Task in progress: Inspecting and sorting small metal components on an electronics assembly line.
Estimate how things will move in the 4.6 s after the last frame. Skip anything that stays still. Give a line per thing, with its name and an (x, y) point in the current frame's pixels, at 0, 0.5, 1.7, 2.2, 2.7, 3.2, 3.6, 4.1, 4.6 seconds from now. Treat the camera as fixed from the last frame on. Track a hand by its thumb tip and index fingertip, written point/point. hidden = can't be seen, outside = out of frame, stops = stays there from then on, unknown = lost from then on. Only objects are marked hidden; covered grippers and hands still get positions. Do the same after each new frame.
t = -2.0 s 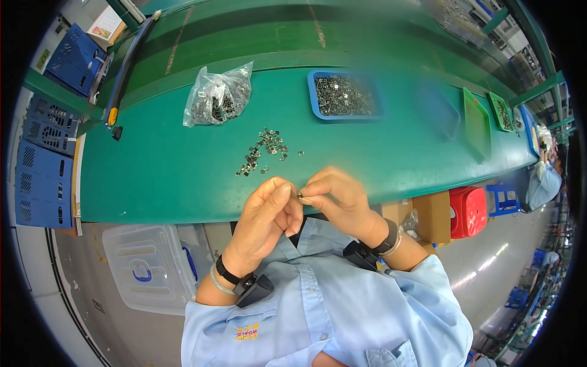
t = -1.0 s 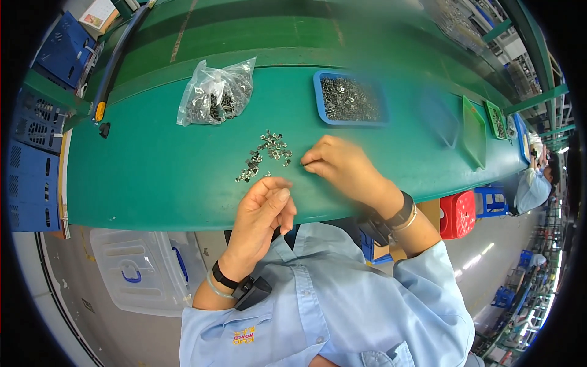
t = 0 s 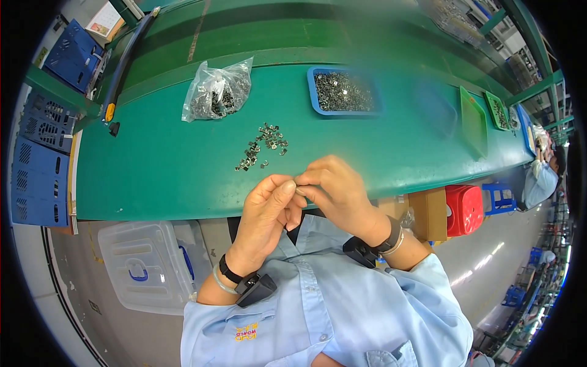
small metal component: (296, 184) (297, 188) (302, 195) (304, 193) (299, 192) hidden hidden hidden hidden
small metal component: hidden hidden hidden hidden hidden hidden hidden (287, 146) (298, 159)
left hand: (285, 179)/(296, 187) (287, 183)/(293, 189) (293, 190)/(294, 196) (293, 182)/(296, 194) (291, 184)/(295, 195) (285, 174)/(294, 183) (273, 178)/(281, 182) (274, 171)/(284, 173) (290, 157)/(295, 161)
right hand: (302, 189)/(303, 178) (303, 194)/(305, 185) (306, 200)/(308, 194) (305, 197)/(310, 191) (303, 198)/(307, 192) (324, 160)/(324, 155) (312, 131)/(310, 124) (297, 151)/(296, 141) (309, 165)/(305, 155)

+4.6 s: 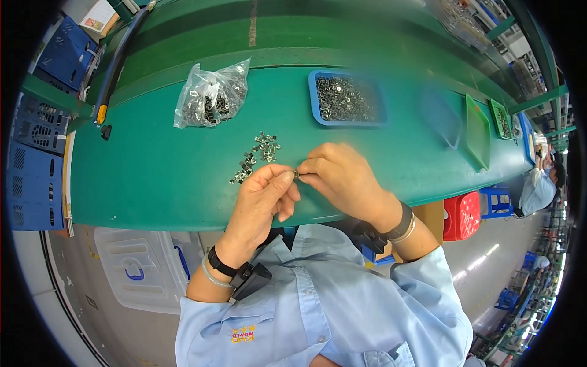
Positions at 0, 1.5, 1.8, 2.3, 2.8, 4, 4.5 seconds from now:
small metal component: (296, 174) (308, 190) (304, 190) (299, 197) (297, 202) (303, 203) (304, 208)
left hand: (288, 173)/(293, 175) (298, 184)/(309, 190) (293, 187)/(308, 195) (288, 195)/(298, 202) (287, 198)/(294, 204) (293, 197)/(296, 204) (289, 199)/(298, 206)
right hand: (308, 180)/(305, 170) (314, 196)/(312, 182) (309, 197)/(310, 185) (304, 201)/(307, 191) (302, 207)/(306, 196) (307, 207)/(309, 199) (309, 210)/(310, 204)

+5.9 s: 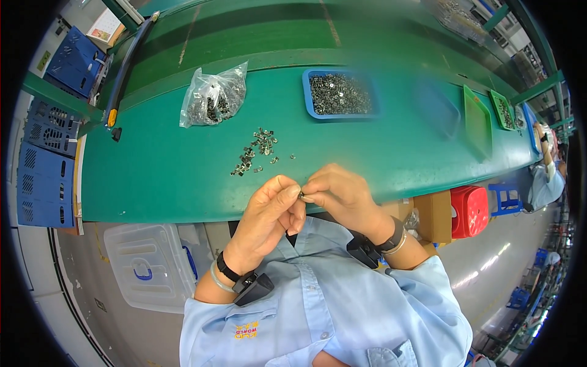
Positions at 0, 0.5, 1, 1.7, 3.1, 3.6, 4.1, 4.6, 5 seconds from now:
small metal component: hidden hidden hidden hidden (292, 188) (293, 197) (296, 197) (297, 201) (299, 203)
left hand: (291, 185)/(298, 197) (290, 187)/(295, 198) (293, 190)/(296, 195) (292, 159)/(287, 151) (285, 189)/(292, 186) (284, 194)/(287, 198) (287, 190)/(289, 196) (284, 194)/(291, 199) (288, 196)/(291, 200)
right hand: (306, 197)/(308, 192) (305, 198)/(305, 193) (304, 198)/(306, 192) (349, 112)/(348, 102) (301, 194)/(301, 185) (299, 201)/(300, 193) (300, 200)/(301, 192) (302, 204)/(303, 199) (302, 206)/(303, 201)

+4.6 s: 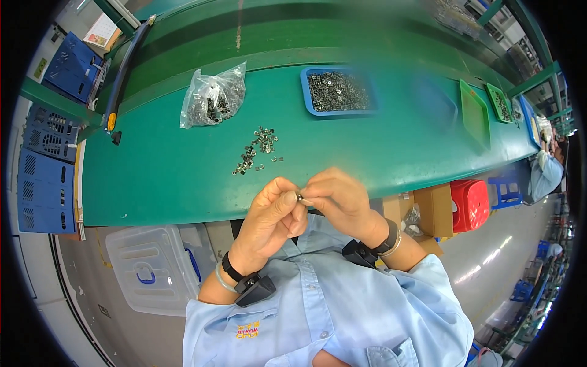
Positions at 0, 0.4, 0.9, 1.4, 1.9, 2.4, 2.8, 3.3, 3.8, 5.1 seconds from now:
small metal component: (300, 197) (302, 198) (304, 195) (307, 195) (305, 189) (308, 183) hidden hidden hidden hidden
small metal component: hidden hidden hidden hidden hidden hidden hidden hidden (287, 153) (293, 189)
left hand: (287, 190)/(294, 195) (291, 192)/(294, 196) (295, 187)/(298, 194) (297, 189)/(299, 192) (298, 191)/(301, 191) (301, 187)/(305, 186) (278, 185)/(285, 175) (252, 172)/(258, 155) (264, 177)/(273, 170) (282, 185)/(292, 188)
right hand: (305, 200)/(306, 194) (305, 202)/(306, 196) (309, 198)/(310, 192) (309, 198)/(310, 192) (309, 193)/(310, 186) (313, 187)/(315, 182) (322, 105)/(315, 95) (308, 137)/(300, 131) (293, 158)/(291, 148) unknown

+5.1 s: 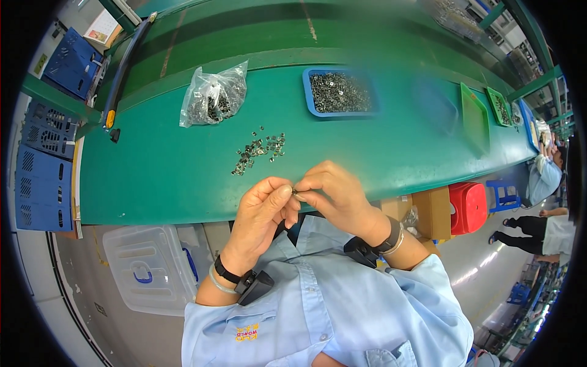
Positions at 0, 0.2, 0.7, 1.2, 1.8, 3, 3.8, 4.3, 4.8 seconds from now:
small metal component: hidden hidden hidden hidden hidden hidden (290, 139) (298, 180) (300, 189)
left hand: (283, 186)/(293, 189) (285, 187)/(295, 188) (283, 190)/(291, 192) (289, 188)/(294, 194) (284, 189)/(292, 195) (291, 182)/(296, 187) (277, 179)/(285, 181) (288, 174)/(300, 181) (291, 180)/(297, 191)

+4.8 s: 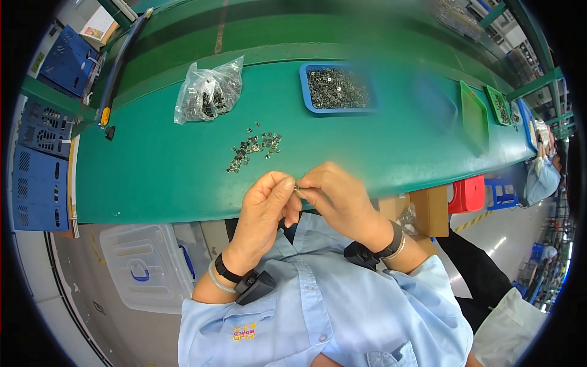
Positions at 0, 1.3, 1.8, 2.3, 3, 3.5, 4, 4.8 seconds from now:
small metal component: hidden hidden hidden hidden hidden hidden (261, 136) (293, 185)
left hand: (286, 178)/(293, 189) (290, 182)/(294, 186) (289, 184)/(297, 190) (289, 184)/(294, 191) (293, 175)/(299, 182) (262, 175)/(268, 174) (257, 171)/(269, 169) (284, 183)/(296, 180)
right hand: (303, 193)/(304, 183) (306, 192)/(307, 186) (305, 195)/(307, 189) (302, 195)/(305, 189) (310, 180)/(313, 177) (304, 102)/(303, 94) (269, 140)/(268, 130) (299, 191)/(300, 180)

